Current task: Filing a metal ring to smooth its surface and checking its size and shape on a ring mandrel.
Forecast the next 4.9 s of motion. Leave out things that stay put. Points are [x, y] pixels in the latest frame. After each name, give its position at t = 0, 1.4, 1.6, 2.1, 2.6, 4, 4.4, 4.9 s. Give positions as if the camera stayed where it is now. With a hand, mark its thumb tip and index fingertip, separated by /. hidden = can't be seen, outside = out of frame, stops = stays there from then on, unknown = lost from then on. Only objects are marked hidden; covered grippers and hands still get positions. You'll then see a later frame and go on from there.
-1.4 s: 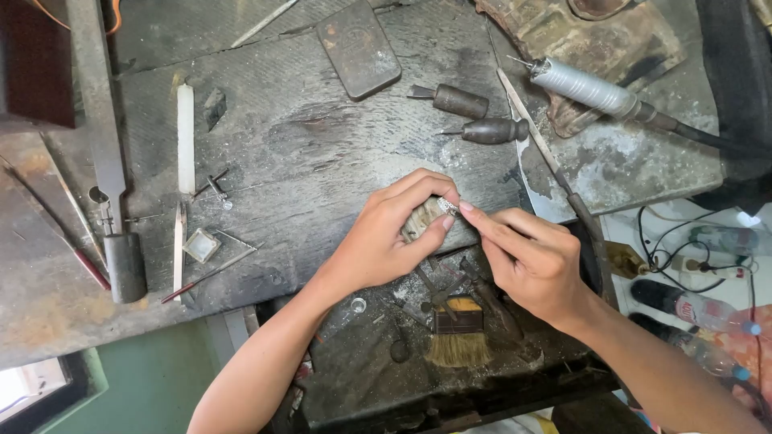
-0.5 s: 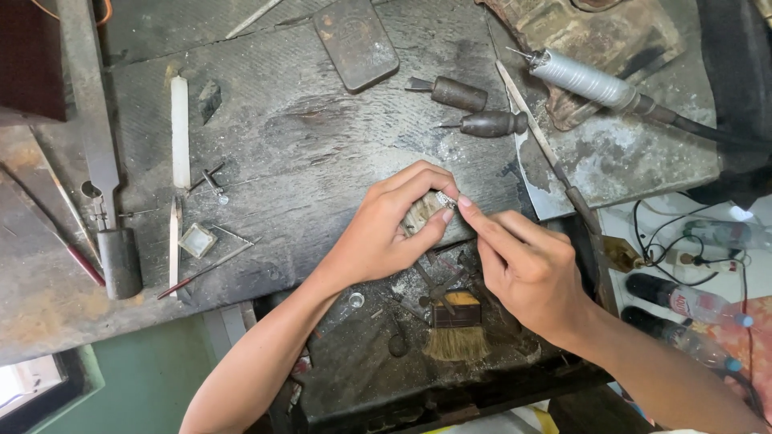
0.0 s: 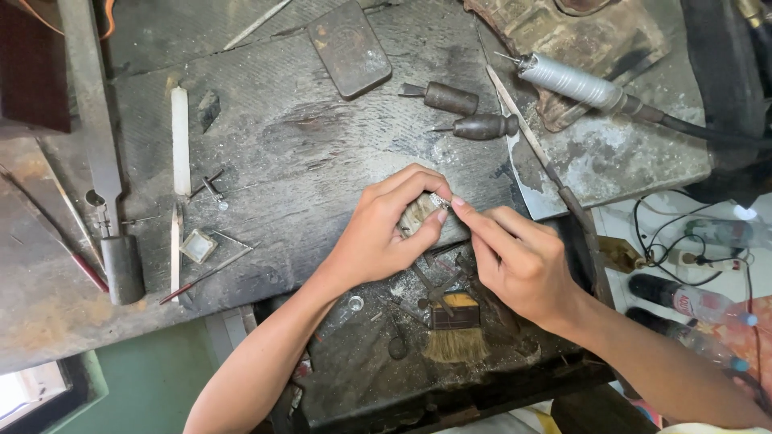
red-handled needle file: [454, 207] [468, 168] [468, 168] [471, 169] [467, 169] [458, 205] [454, 206] [452, 207]
right hand: [478, 216]/[452, 211] [480, 173]/[466, 167] [481, 174]/[467, 169] [486, 174]/[473, 168] [480, 176]/[467, 168] [485, 214]/[463, 204] [482, 218]/[456, 203] [478, 217]/[452, 202]

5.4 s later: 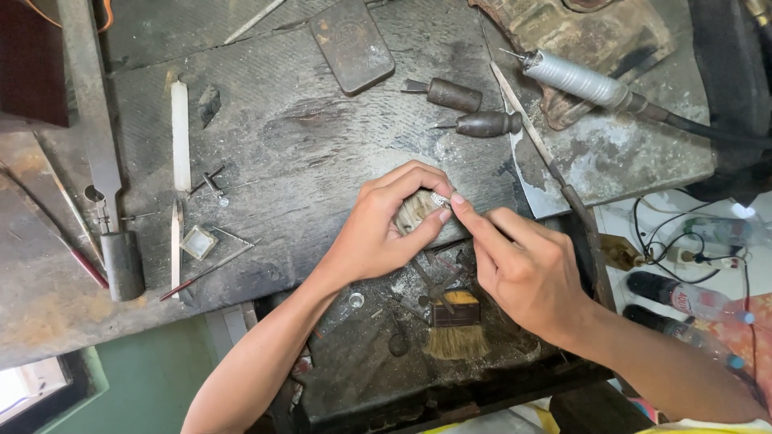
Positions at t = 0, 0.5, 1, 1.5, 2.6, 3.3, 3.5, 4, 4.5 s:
red-handled needle file: [454, 207] [455, 189] [456, 171] [457, 152] [467, 165] [468, 165] [467, 165] [467, 163] [477, 203]
right hand: [484, 223]/[456, 210] [467, 136]/[440, 123] [407, 67]/[382, 50] [481, 166]/[458, 142] [479, 170]/[467, 168] [475, 169]/[466, 166] [475, 169]/[467, 166] [477, 166]/[467, 164] [491, 206]/[476, 206]

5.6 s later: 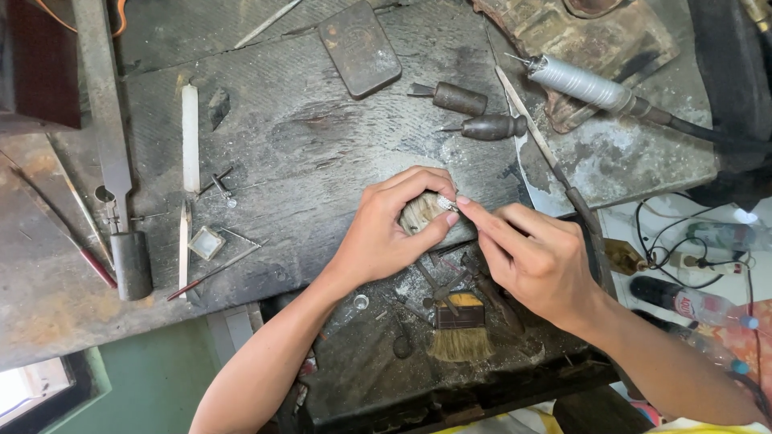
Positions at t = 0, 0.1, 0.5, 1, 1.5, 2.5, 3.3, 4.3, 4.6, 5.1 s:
red-handled needle file: [462, 211] [462, 212] [461, 213] [461, 209] [462, 206] hidden [470, 163] [473, 208] [460, 211] [456, 211]
right hand: [491, 215]/[464, 206] [489, 215]/[462, 205] [489, 219]/[459, 208] [484, 233]/[458, 212] [493, 219]/[466, 206] [417, 77]/[386, 61] [484, 170]/[471, 164] [490, 213]/[472, 211] [490, 219]/[465, 210] [488, 220]/[459, 210]

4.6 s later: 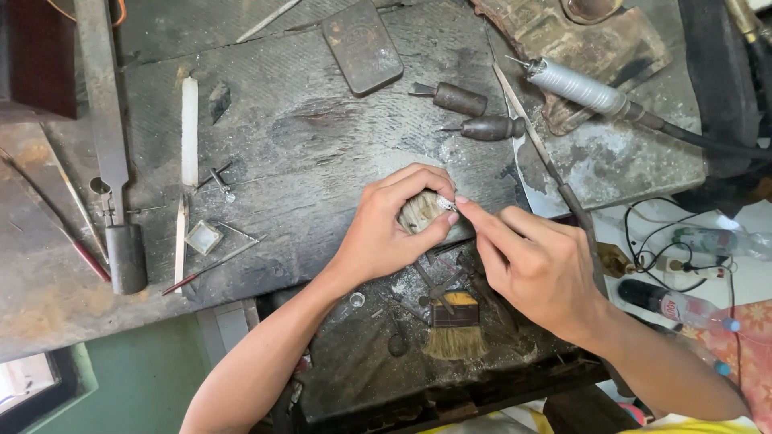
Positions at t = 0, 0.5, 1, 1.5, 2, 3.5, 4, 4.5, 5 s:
silver ring: [445, 203] [444, 203] [444, 204] [443, 205] [446, 205] [433, 235] [431, 233] [453, 269] [469, 294]
red-handled needle file: [461, 210] [457, 210] [455, 209] [454, 209] [461, 208] [535, 211] stops
tapered steel ring mandrel: [614, 374] [614, 374] hidden hidden hidden [559, 288] [520, 337] [508, 331] [476, 301]
left hand: [449, 214]/[452, 201] [449, 214]/[452, 201] [448, 214]/[450, 202] [448, 215]/[450, 204] [451, 214]/[451, 201] [436, 243]/[437, 227] [436, 250]/[439, 214] [453, 287]/[446, 225] [464, 310]/[462, 244]
right hand: [490, 218]/[465, 209] [487, 219]/[459, 208] [485, 225]/[458, 212] [482, 230]/[455, 213] [475, 215]/[456, 205] [576, 342]/[586, 311] [578, 417]/[573, 395] [558, 397]/[559, 369] [521, 363]/[518, 329]

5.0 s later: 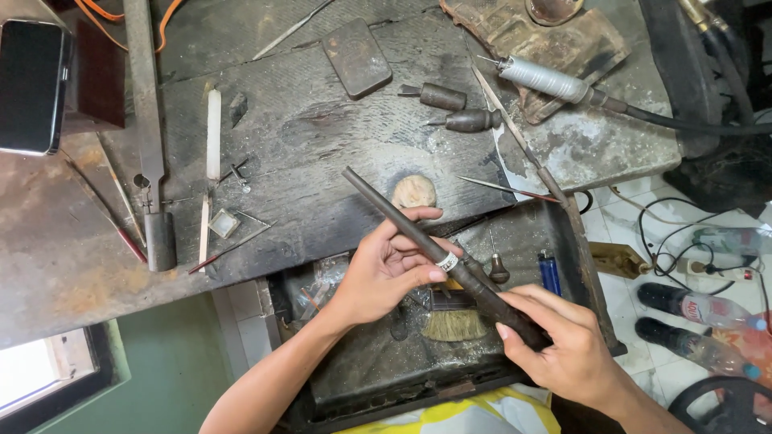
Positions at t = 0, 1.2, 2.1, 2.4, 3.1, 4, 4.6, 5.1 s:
silver ring: [448, 262] [427, 253] [427, 251] [429, 247] [431, 268] [397, 313] [351, 276] [377, 224]
tapered steel ring mandrel: [452, 265] [438, 266] [433, 258] [434, 253] [435, 269] [465, 264] [381, 203] [393, 156]
left hand: [443, 275]/[441, 218] [418, 258]/[443, 239] [424, 260]/[443, 249] [426, 256]/[443, 246] [407, 286]/[405, 248] [398, 316]/[383, 341] [350, 284]/[358, 304] [378, 235]/[391, 253]
right hand: [499, 326]/[497, 297] [492, 316]/[450, 282] [471, 321]/[451, 278] [469, 319]/[455, 276] [508, 308]/[478, 270] [487, 89]/[474, 79] [530, 168]/[532, 169] [492, 272]/[501, 251]

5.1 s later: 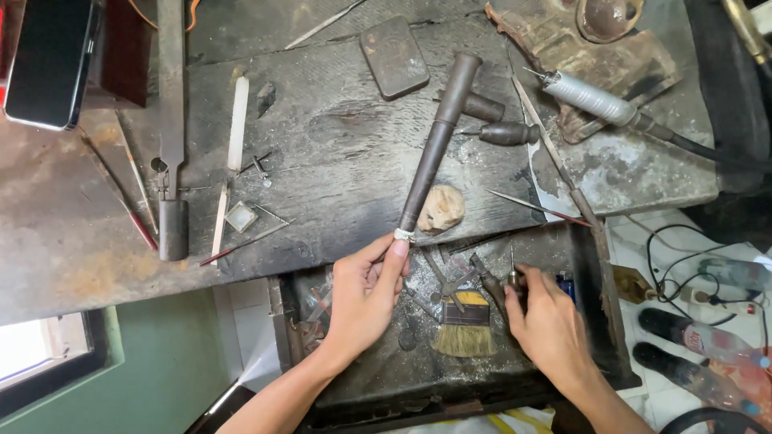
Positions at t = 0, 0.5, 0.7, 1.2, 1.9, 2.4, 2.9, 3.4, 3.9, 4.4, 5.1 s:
silver ring: [404, 235] [431, 232] stops
tapered steel ring mandrel: [428, 166] [457, 164] [462, 162] [461, 163] [462, 162] [472, 164] [473, 163] stops
small graver with round wooden knob: [515, 276] [520, 280] [519, 280] [484, 264] [483, 260] [481, 258] [480, 255] [482, 248] [481, 247] [479, 252] [474, 257]
left hand: [404, 246]/[415, 266] [431, 241]/[433, 267] [429, 239]/[433, 263] [422, 237]/[436, 237] [424, 238]/[421, 238] [432, 242]/[427, 223] [433, 239]/[427, 216] [431, 239]/[428, 217] [431, 241]/[430, 231] stops
right hand: [508, 290]/[519, 270] [516, 288]/[523, 266] [516, 287]/[509, 263] [465, 248]/[447, 236] [454, 243]/[444, 227] [455, 241]/[443, 227] [459, 238]/[441, 234] [458, 233]/[439, 230] [458, 230]/[443, 238] [459, 231]/[443, 241] [459, 237]/[442, 244]

